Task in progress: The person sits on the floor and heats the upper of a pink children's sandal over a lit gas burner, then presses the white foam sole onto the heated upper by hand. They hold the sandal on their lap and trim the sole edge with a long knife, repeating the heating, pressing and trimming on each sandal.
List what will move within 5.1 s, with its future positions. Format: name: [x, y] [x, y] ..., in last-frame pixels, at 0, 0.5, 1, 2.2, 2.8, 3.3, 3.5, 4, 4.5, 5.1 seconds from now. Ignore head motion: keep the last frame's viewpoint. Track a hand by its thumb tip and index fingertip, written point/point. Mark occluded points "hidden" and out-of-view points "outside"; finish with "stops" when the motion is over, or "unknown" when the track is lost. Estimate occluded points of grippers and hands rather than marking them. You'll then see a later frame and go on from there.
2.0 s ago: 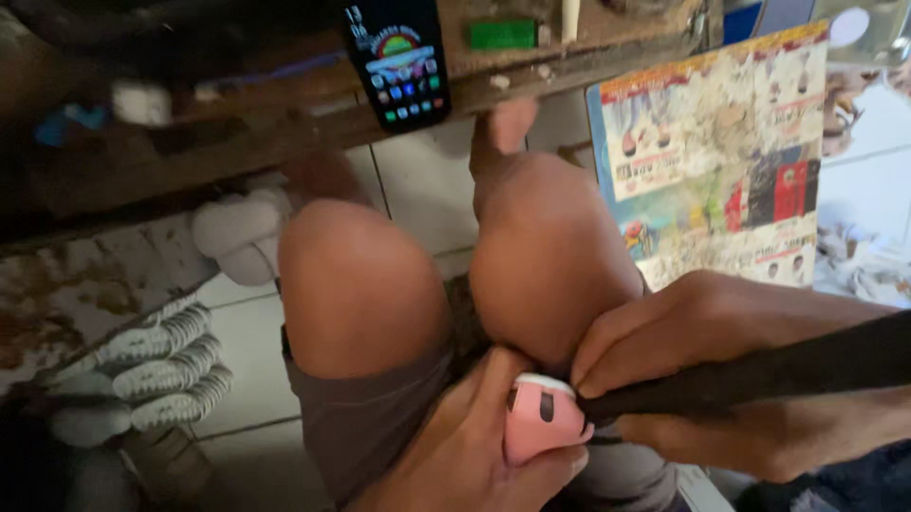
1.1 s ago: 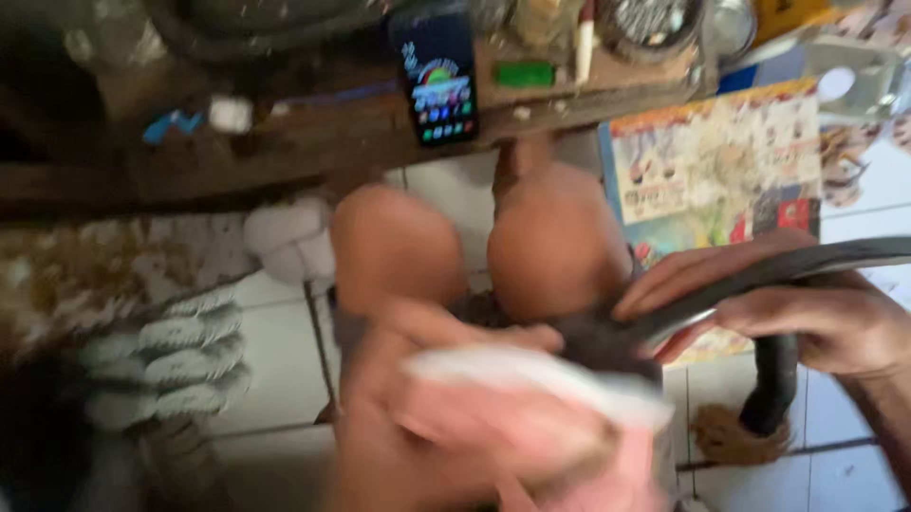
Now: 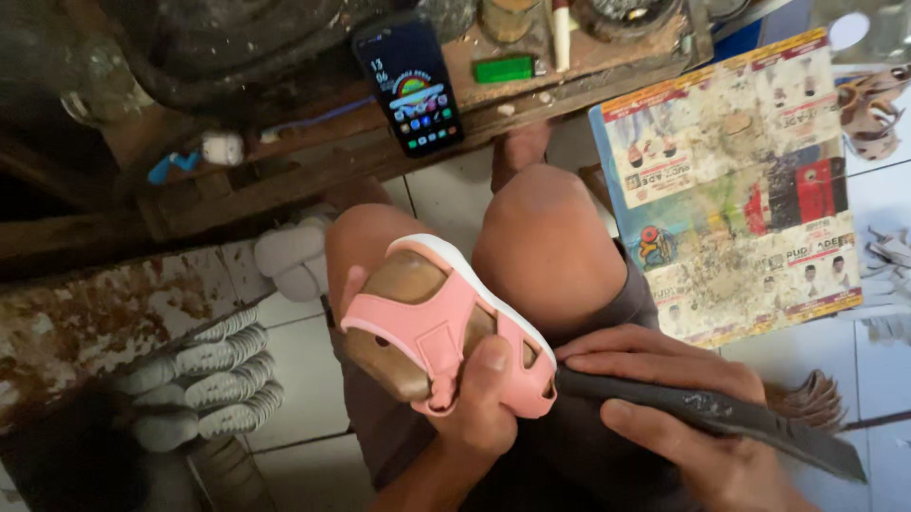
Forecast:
pink sandal with white sole: [447, 330] [481, 354] [478, 381] [486, 370] [495, 374] [508, 386] [540, 406] [582, 402] [596, 509] [575, 476]
black hammer-shaped tool: [705, 412] [722, 381] [723, 411] [681, 358] [708, 346] [730, 307] [747, 234] [714, 261] stops
left hand: [487, 345]/[402, 283] [500, 379]/[439, 278] [465, 387]/[449, 287] [493, 383]/[501, 290] [504, 389]/[512, 302] [548, 450]/[531, 310] [595, 510]/[537, 307] outside/[569, 310] outside/[612, 431] [507, 464]/[524, 369]
right hand: [618, 418]/[583, 375] [642, 426]/[604, 390] [630, 435]/[603, 394] [604, 398]/[575, 359] [641, 389]/[599, 348] [685, 342]/[641, 325] [700, 224]/[701, 196] [634, 450]/[672, 337] outside/[595, 349] outside

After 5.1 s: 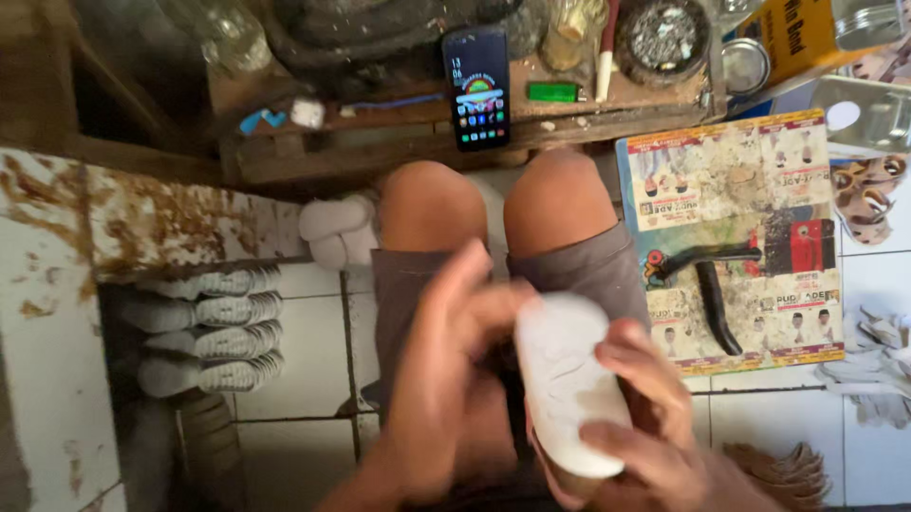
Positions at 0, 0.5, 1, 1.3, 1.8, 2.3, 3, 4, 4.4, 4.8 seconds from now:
pink sandal with white sole: [572, 395] [544, 236] [577, 260] [530, 397] [489, 350] [553, 419] [584, 365] [680, 211] [733, 179] [630, 275]
left hand: [521, 360]/[541, 304] [568, 276]/[550, 207] [582, 310]/[565, 220] [482, 420]/[542, 322] [518, 405]/[434, 310] [574, 451]/[531, 381] [537, 408]/[481, 316] [506, 315]/[506, 285] [551, 277]/[554, 245] [661, 259]/[664, 246]
right hand: [551, 443]/[595, 414] [550, 259]/[547, 167] [557, 296]/[554, 211] [563, 368]/[537, 287] [574, 383]/[535, 330] [594, 500]/[573, 369] [663, 447]/[616, 331] [680, 228]/[719, 215] [739, 232]/[697, 197] [660, 294]/[610, 279]

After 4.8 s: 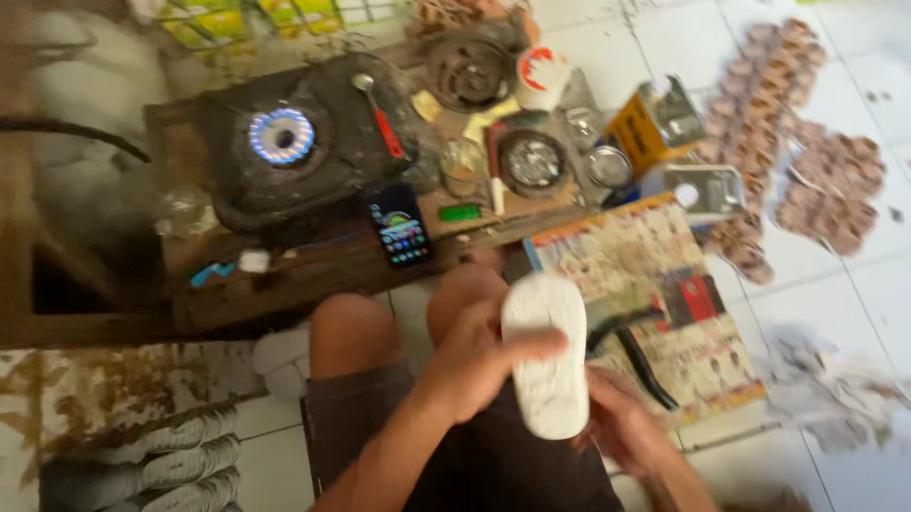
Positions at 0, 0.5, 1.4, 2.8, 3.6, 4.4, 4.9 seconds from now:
pink sandal with white sole: [547, 356] [576, 418] outside hidden outside stops
pink sandal upper on a last: hidden hidden outside [445, 145] [407, 155] [417, 153] [361, 120]
white foam sole: hidden hidden hidden hidden [259, 169] [234, 103] [268, 144]
left hand: [556, 341]/[563, 327] [569, 448]/[568, 383] [134, 490]/[28, 501] [283, 350]/[274, 340] [273, 216]/[263, 198] [256, 136]/[221, 104] [252, 155]/[169, 114]
right hand: [577, 368]/[539, 361] [607, 382]/[573, 317] outside [478, 100]/[423, 112] [432, 104]/[385, 115] [439, 104]/[398, 109] [358, 79]/[344, 93]

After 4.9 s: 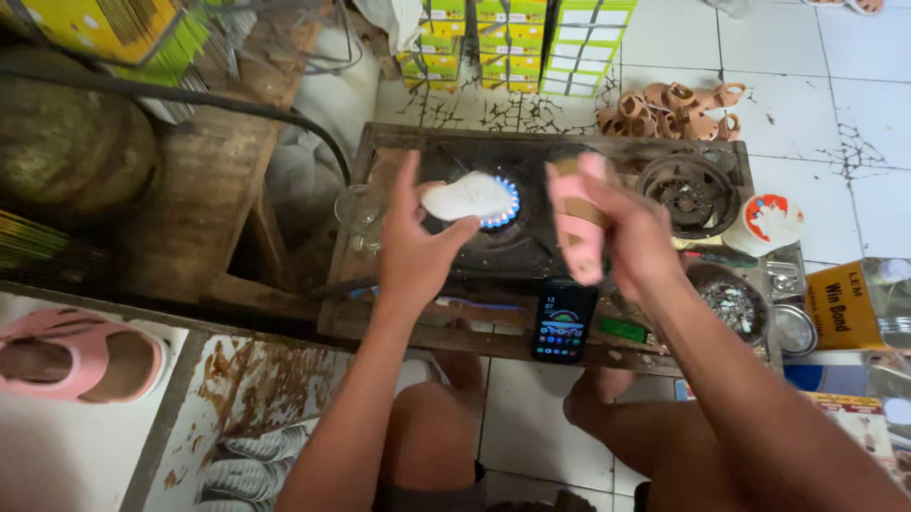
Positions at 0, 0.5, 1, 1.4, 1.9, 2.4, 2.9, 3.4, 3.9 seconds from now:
pink sandal upper on a last: [578, 216] [500, 190] [510, 206] [575, 241] [512, 204] [478, 173] [682, 450] outside outside
white foam sole: [467, 198] [549, 386] [487, 303] [493, 183] [552, 402] [532, 387] [507, 426] outside outside
left hand: [471, 219]/[417, 160] [548, 364]/[566, 351] [487, 297]/[478, 251] [505, 213]/[481, 172] [548, 386]/[559, 357] [480, 346]/[516, 311] [453, 385]/[501, 343] outside/[562, 482] outside/[566, 495]
right hand: [596, 182]/[571, 186] [480, 187]/[502, 176] [494, 206]/[514, 199] [562, 232]/[583, 225] [489, 200]/[511, 188] [461, 166]/[477, 157] [743, 410]/[643, 386] outside outside

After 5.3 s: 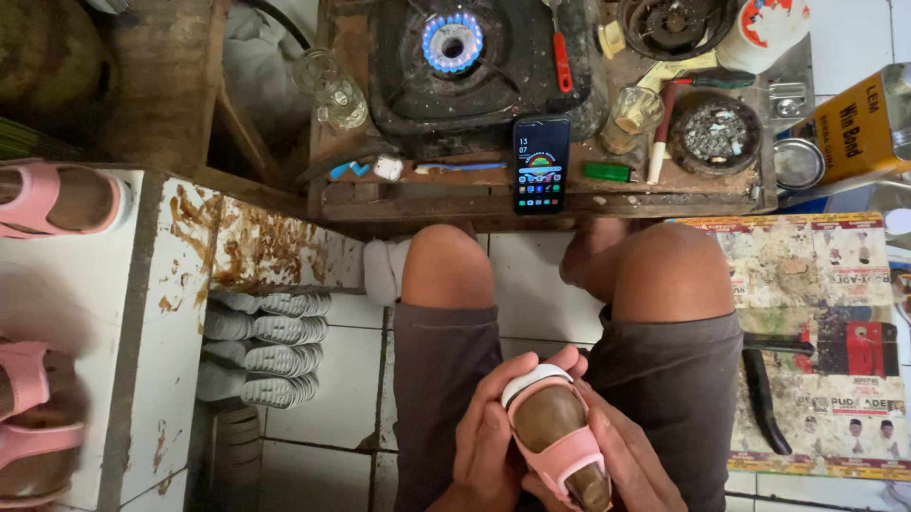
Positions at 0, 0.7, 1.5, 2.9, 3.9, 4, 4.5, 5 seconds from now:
pink sandal upper on a last: [558, 438] [573, 438] [598, 482] outside [562, 349] [550, 289] [570, 253] [573, 348]
white foam sole: [530, 381] [537, 386] [571, 427] [579, 473] [606, 353] [585, 312] [576, 279] hidden
left hand: [487, 407]/[531, 359] [502, 412]/[543, 366] [515, 389]/[543, 346] [529, 482]/[571, 478] [569, 403]/[560, 303] [592, 349]/[576, 257] [593, 285]/[578, 221] [630, 424]/[629, 375]
right hand: [531, 474]/[598, 403] [544, 467]/[610, 398] [609, 499]/[621, 464] outside/[625, 485] [571, 447]/[605, 368] [561, 398]/[621, 326] [601, 300]/[610, 256] [646, 390]/[588, 358]

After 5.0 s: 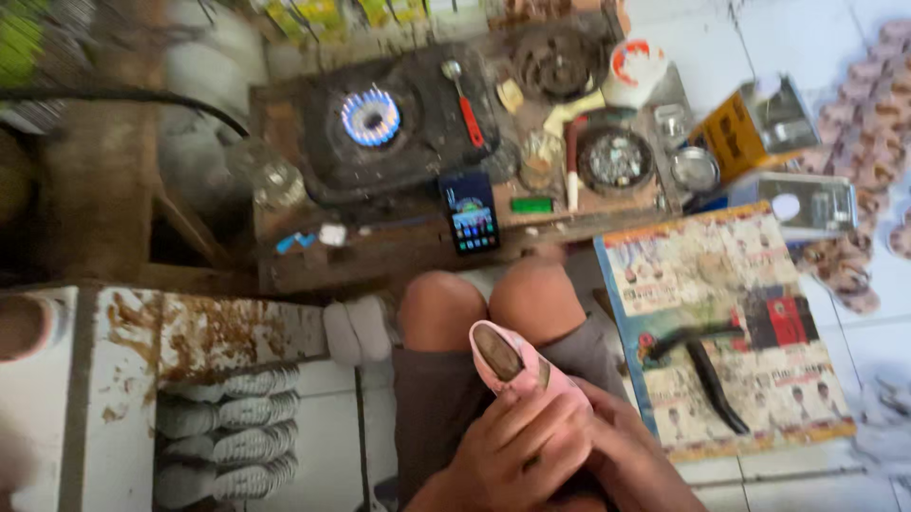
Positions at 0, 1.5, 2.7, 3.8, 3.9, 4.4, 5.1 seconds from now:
black hammer-shaped tool: [696, 350] [696, 350] [697, 370] [672, 415] [679, 421] [686, 456] [733, 468]
pink sandal upper on a last: [524, 375] [516, 431] [514, 412] [504, 405] [508, 405] [509, 410] [544, 463]
white foam sole: hidden [529, 390] [545, 391] [537, 388] [542, 386] [544, 391] [580, 433]
left hand: [582, 438]/[570, 392] [545, 451]/[510, 370] [483, 385]/[503, 337] [479, 387]/[518, 351] [477, 383]/[516, 344] [468, 373]/[501, 338] [523, 424]/[564, 428]
right hand: [597, 402]/[545, 381] [563, 478]/[560, 396] [680, 381]/[678, 349] [625, 449]/[588, 438] [624, 453]/[588, 440] [641, 477]/[604, 457] [702, 476]/[637, 458]

